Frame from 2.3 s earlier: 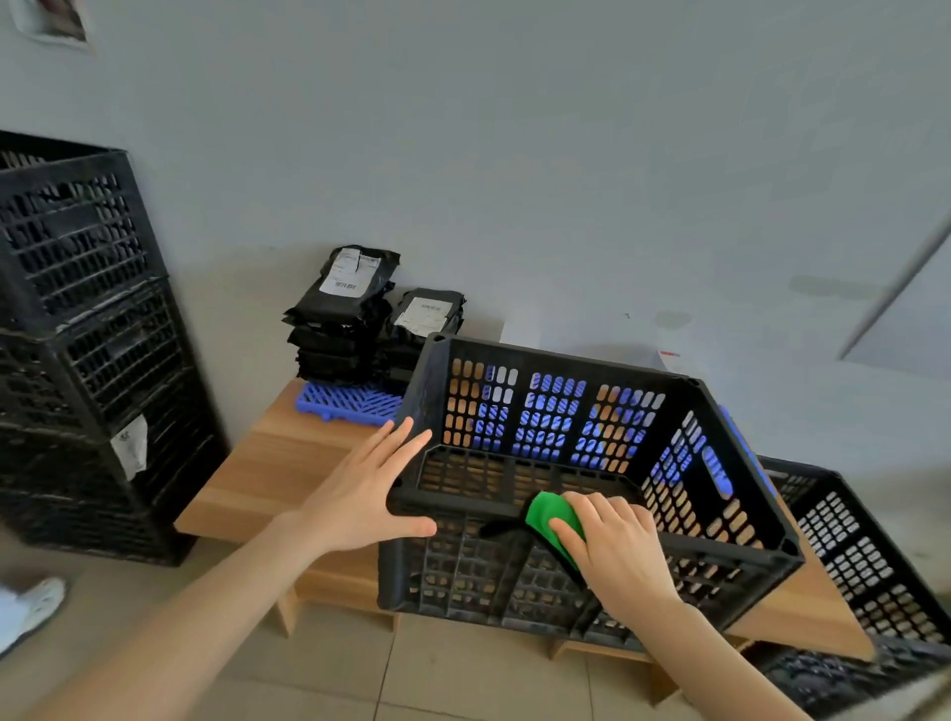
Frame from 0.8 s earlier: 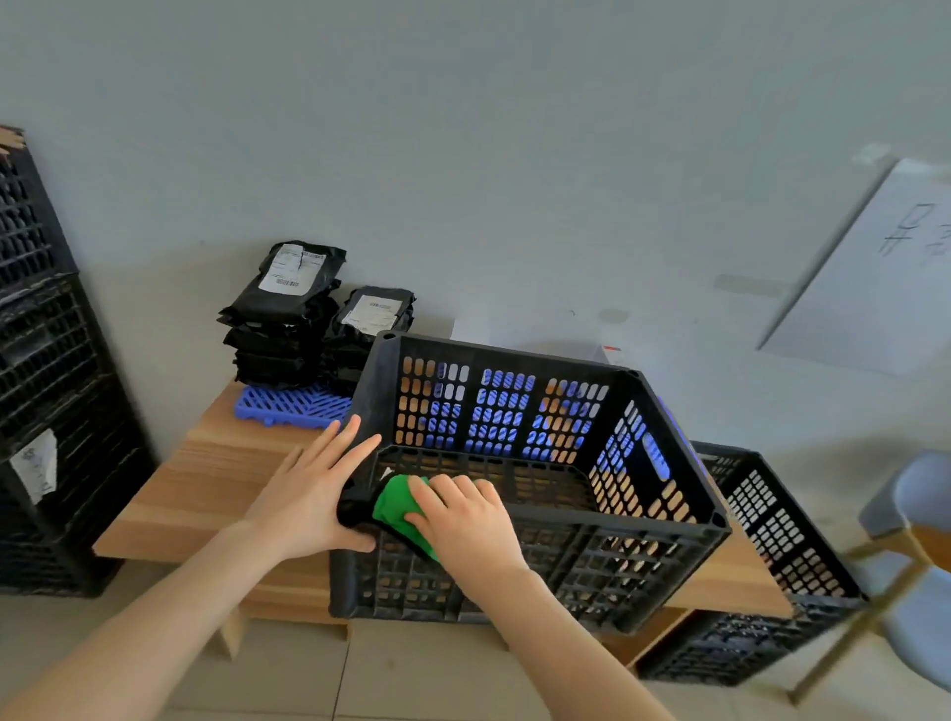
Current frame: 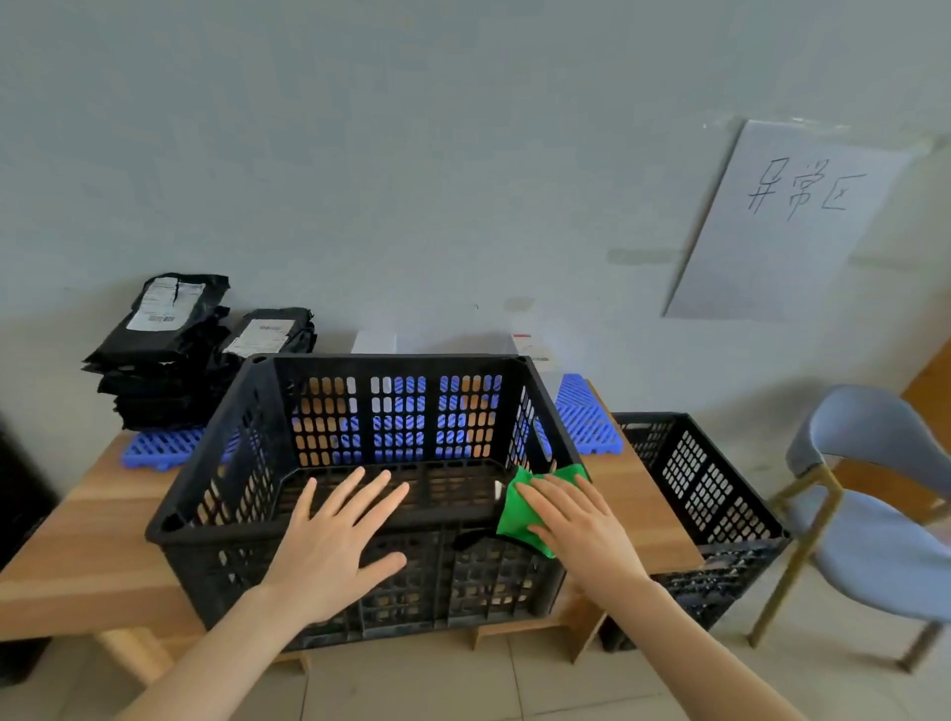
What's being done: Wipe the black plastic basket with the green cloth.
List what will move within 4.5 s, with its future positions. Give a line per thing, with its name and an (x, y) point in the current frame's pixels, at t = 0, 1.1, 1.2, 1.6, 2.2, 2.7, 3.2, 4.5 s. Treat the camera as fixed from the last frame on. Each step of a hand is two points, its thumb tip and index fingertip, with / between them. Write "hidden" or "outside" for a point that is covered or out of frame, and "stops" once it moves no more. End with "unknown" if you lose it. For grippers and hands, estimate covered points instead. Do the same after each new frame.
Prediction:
green cloth with black edging: (535, 505) (572, 506) (572, 482) (572, 483) (545, 414) (522, 363) (545, 415) (564, 457)
left hand: (401, 551)/(391, 503) (412, 558)/(397, 505) (407, 562)/(404, 487) (385, 510)/(410, 466) (465, 410)/(465, 367) (463, 384)/(455, 345) (465, 389)/(455, 345) (447, 402)/(453, 345)
right hand: (536, 527)/(525, 489) (578, 502)/(577, 474) (596, 479)/(583, 474) (577, 487)/(589, 459) (547, 419)/(551, 393) (524, 370)/(527, 350) (550, 423)/(546, 395) (572, 474)/(562, 432)

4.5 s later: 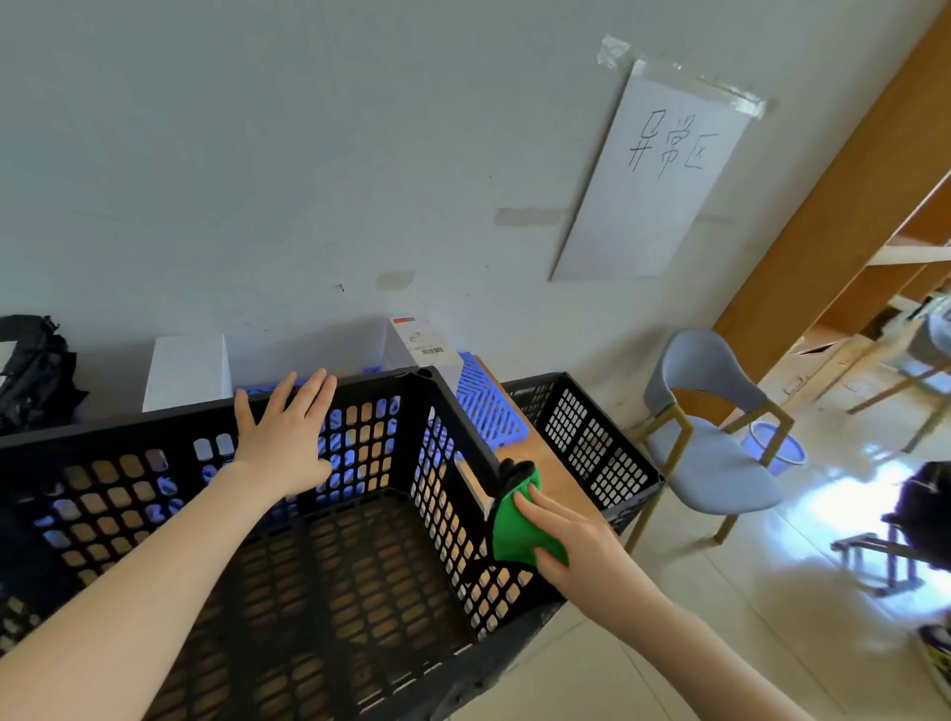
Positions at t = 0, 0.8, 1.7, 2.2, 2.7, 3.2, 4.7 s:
green cloth with black edging: (519, 523) (424, 371) (269, 397) outside (151, 419) outside outside
left hand: (331, 454)/(327, 369) (337, 451)/(332, 371) outside outside outside outside outside
right hand: (533, 546)/(509, 487) (437, 386)/(423, 352) (286, 430)/(253, 392) outside (181, 444)/(134, 405) (35, 489)/outside outside

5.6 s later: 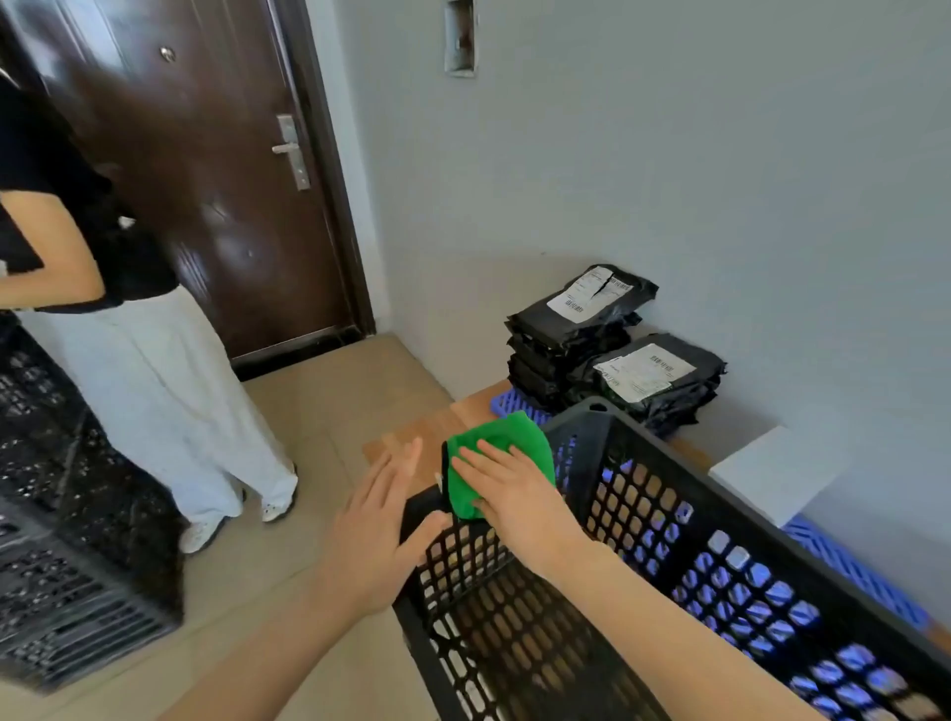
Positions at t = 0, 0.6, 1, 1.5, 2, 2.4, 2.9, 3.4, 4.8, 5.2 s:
green cloth with black edging: (498, 461) (578, 407) (477, 469) (562, 411) (534, 432) (521, 441) (638, 424) (848, 574) outside outside
left hand: (440, 506)/(419, 438) (446, 519)/(432, 451) (445, 521)/(430, 449) (444, 520)/(436, 453) (445, 515)/(436, 451) (448, 522)/(442, 455) (448, 520)/(442, 464) (425, 520)/(451, 468) (592, 507)/(598, 461) (603, 501)/(618, 444)
right hand: (478, 517)/(456, 469) (564, 436)/(550, 392) (435, 514)/(417, 483) (547, 444)/(521, 406) (512, 475)/(491, 440) (511, 487)/(489, 443) (644, 463)/(629, 411) (848, 628)/(829, 559) outside outside

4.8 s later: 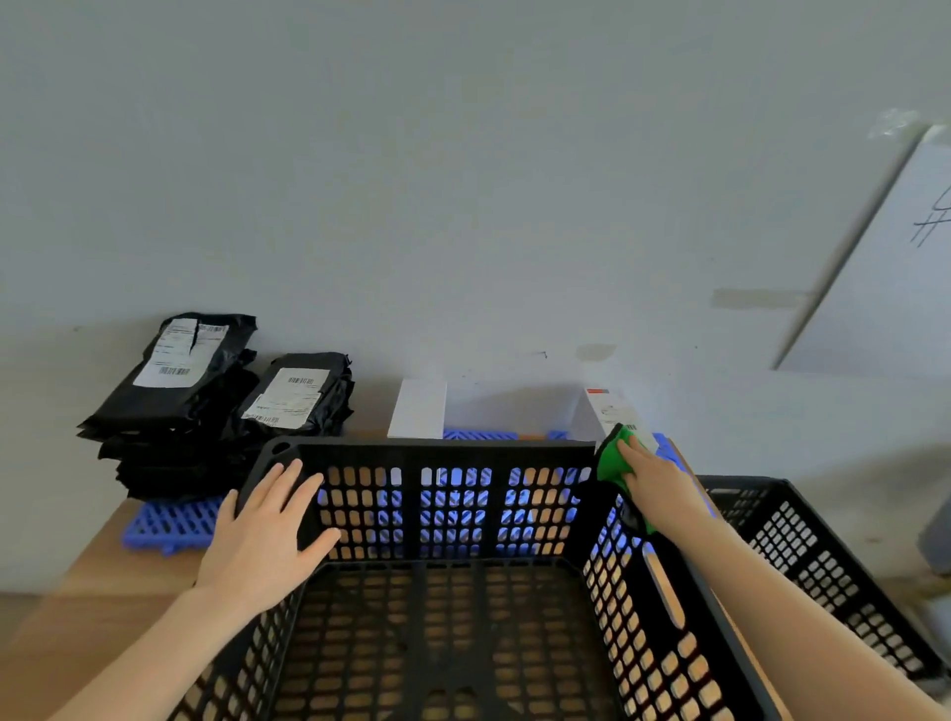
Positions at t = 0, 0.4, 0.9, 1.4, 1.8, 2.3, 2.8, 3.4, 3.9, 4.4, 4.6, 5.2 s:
green cloth with black edging: (620, 462) (673, 532) (628, 522) (584, 473) (412, 509) (312, 464) (313, 535) (294, 473) (320, 522) (318, 537) (323, 549) (320, 545)
left hand: (336, 528)/(311, 491) (341, 516)/(320, 464) (323, 511)/(303, 456) (320, 498)/(296, 449) (269, 470)/(274, 441) (283, 452)/(290, 426) (283, 455)/(296, 429) (301, 445)/(297, 430) (328, 434)/(300, 422) (292, 454)/(299, 431) (285, 449)/(291, 428) (281, 452)/(291, 430)
right hand: (632, 470)/(619, 436) (680, 537)/(667, 497) (619, 497)/(608, 471) (587, 471)/(568, 443) (422, 471)/(412, 449) (305, 494)/(304, 451) (300, 579)/(302, 524) (277, 505)/(284, 460) (300, 536)/(314, 497) (300, 575)/(313, 521) (307, 560)/(316, 527) (301, 578)/(312, 531)

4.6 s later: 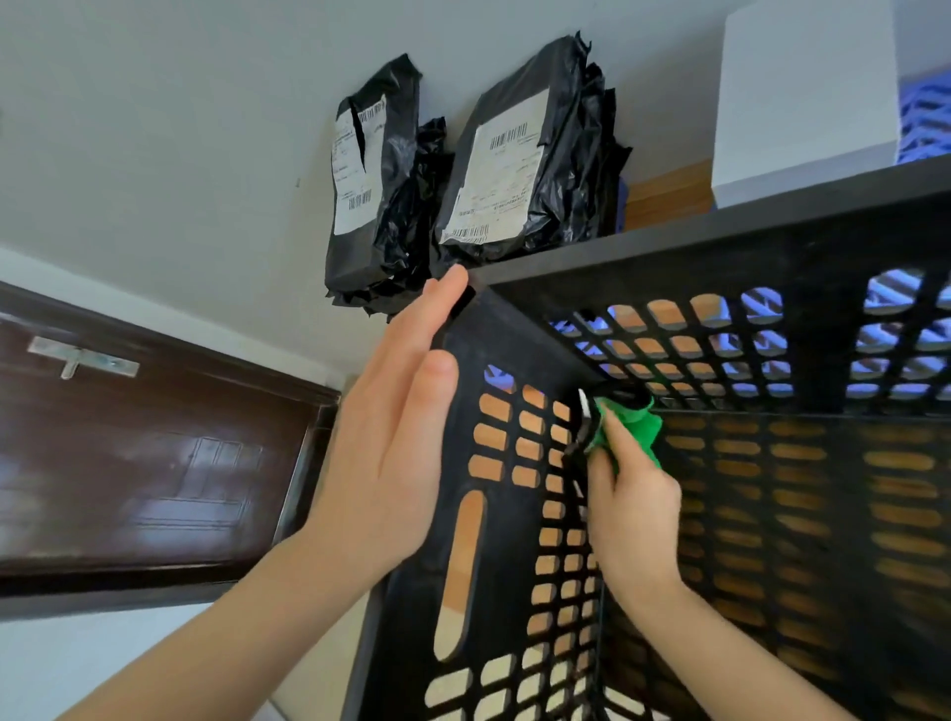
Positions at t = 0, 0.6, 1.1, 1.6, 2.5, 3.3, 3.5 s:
green cloth with black edging: (621, 431) (616, 422) (519, 357) (634, 496) (505, 579) (476, 544) (495, 404)
left hand: (435, 339)/(456, 268) (441, 336)/(463, 269) (436, 334)/(458, 268) (448, 334)/(467, 268) (449, 334)/(468, 269) (444, 307)/(467, 260) (445, 300)/(468, 299)
right hand: (598, 449)/(599, 394) (598, 471)/(594, 404) (512, 413)/(494, 340) (599, 472)/(601, 417) (522, 573)/(497, 433) (484, 537)/(472, 440) (517, 412)/(514, 336)

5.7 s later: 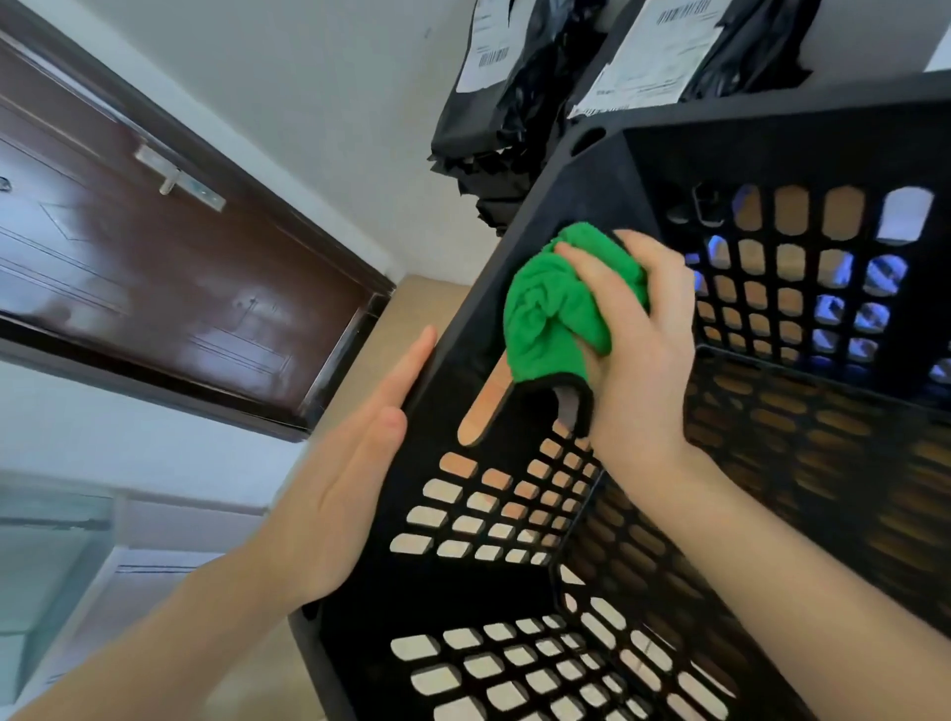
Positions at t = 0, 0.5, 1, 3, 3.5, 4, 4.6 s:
green cloth with black edging: hidden (425, 517) (588, 250) (608, 240) (590, 277) (656, 375) (655, 423)

